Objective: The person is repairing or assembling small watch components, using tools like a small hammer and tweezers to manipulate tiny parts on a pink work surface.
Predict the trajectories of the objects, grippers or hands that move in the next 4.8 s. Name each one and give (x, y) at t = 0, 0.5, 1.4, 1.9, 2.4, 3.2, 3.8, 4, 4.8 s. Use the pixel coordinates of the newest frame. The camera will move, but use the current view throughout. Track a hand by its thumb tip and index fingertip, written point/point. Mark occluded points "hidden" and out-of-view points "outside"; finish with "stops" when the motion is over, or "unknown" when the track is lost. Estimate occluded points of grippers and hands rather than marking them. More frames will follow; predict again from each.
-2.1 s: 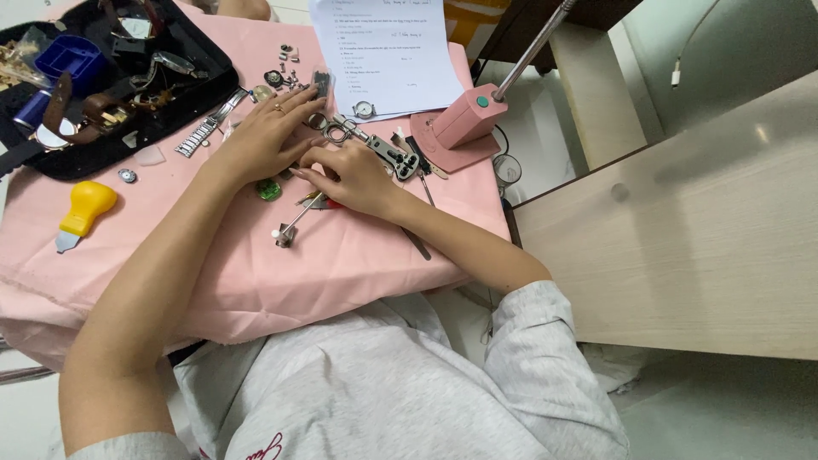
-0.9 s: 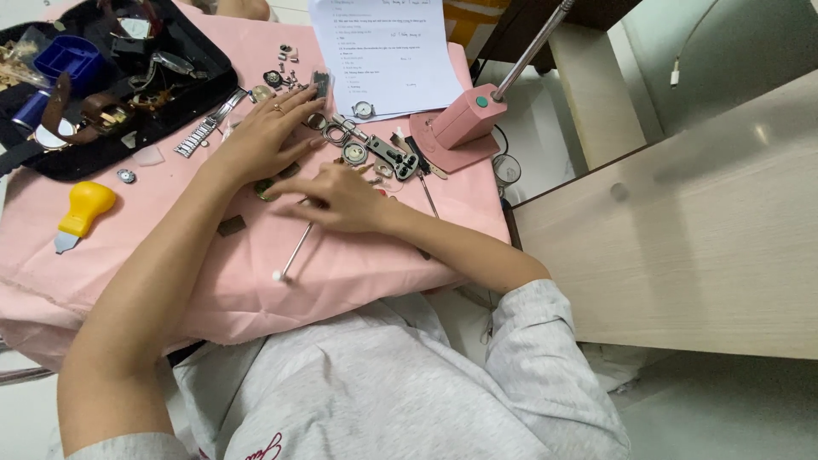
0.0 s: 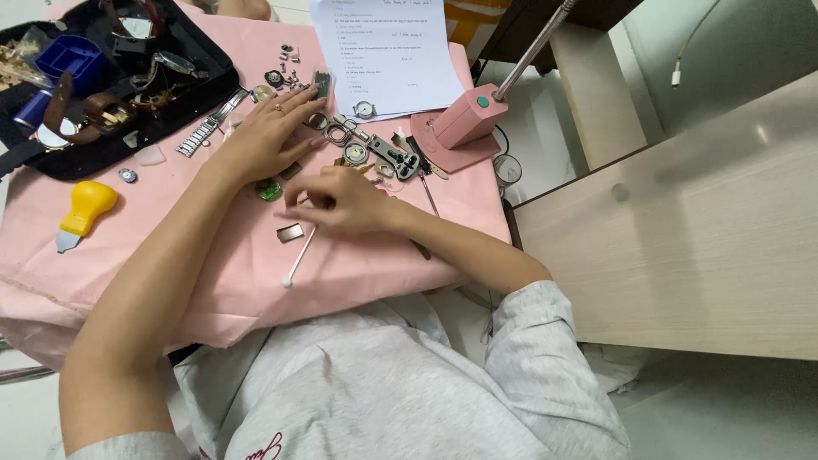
small watchmaker's hammer: (304, 249) (308, 211) (284, 207) (281, 207) (296, 271) (309, 202) (315, 188) (314, 188) (309, 197)
silver watch clasp cover: (290, 233) (290, 233) (290, 233) (290, 233) (264, 224) (292, 228) stops
right hand: (287, 216)/(290, 212) (304, 173)/(310, 172) (290, 183)/(302, 179) (290, 183)/(297, 183) (278, 251)/(256, 230) (307, 170)/(301, 166) (320, 147)/(320, 145) (320, 149)/(322, 147) (315, 163)/(306, 156)

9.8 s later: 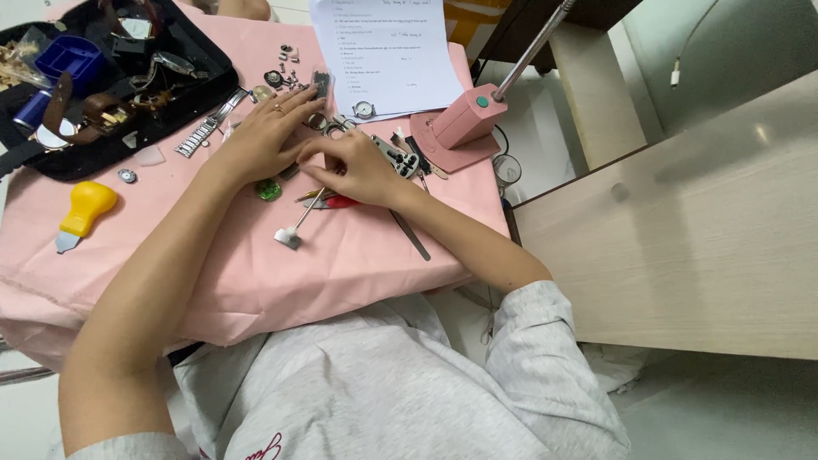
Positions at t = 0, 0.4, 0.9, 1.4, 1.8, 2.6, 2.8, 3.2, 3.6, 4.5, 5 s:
small watchmaker's hammer: (309, 208) (311, 208) (325, 270) (323, 249) (305, 181) (298, 184) (297, 185) (304, 188) (313, 212) (318, 260) (320, 265)
silver watch clasp cover: (288, 239) (288, 239) (288, 239) (288, 209) (273, 202) (273, 202) (273, 202) (273, 202) (273, 202) (258, 210) (258, 209)
right hand: (305, 170)/(304, 165) (306, 167)/(307, 167) (288, 245)/(279, 243) (295, 218)/(276, 207) (306, 155)/(300, 149) (307, 157)/(311, 159) (304, 159)/(307, 159) (303, 157)/(304, 152) (303, 169)/(308, 171) (280, 229)/(255, 201) (278, 234)/(253, 210)

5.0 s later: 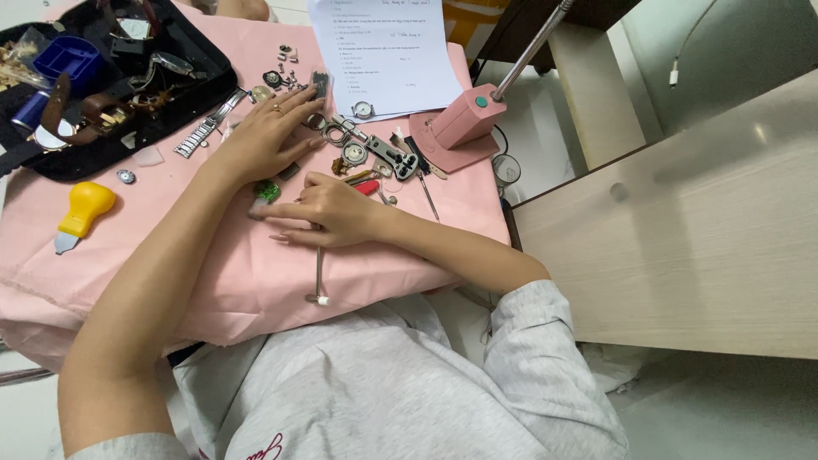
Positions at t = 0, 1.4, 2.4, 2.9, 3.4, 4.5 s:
small watchmaker's hammer: (320, 266) (302, 223) (308, 194) (306, 192) stops
silver watch clasp cover: (258, 210) (286, 220) stops
right hand: (278, 235)/(254, 211) (295, 192)/(327, 197) (310, 158)/(335, 172) (312, 156)/(323, 162) (299, 166)/(325, 181) (314, 163)/(335, 173)

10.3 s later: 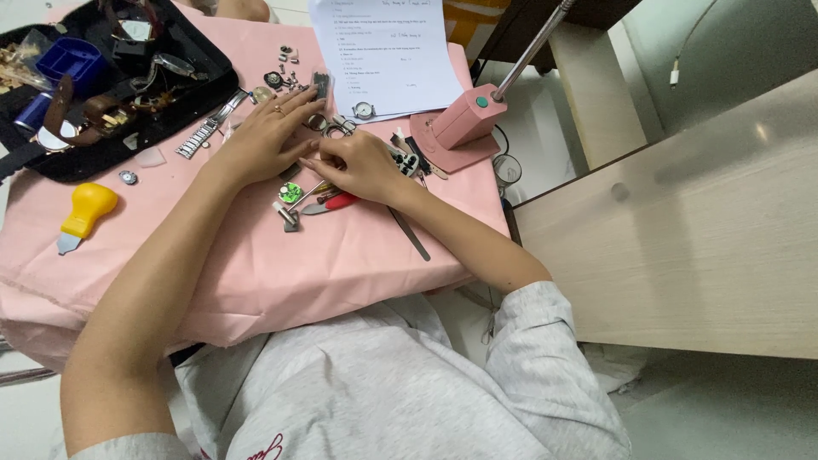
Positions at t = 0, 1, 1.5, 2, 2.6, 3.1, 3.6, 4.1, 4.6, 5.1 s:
right hand: (310, 161)/(329, 167) (308, 166)/(327, 175) (305, 170)/(326, 181) (308, 167)/(330, 174) (307, 173)/(322, 179) (312, 159)/(327, 161) (319, 146)/(344, 153) (311, 158)/(321, 157) (302, 174)/(321, 177) (295, 174)/(307, 184)

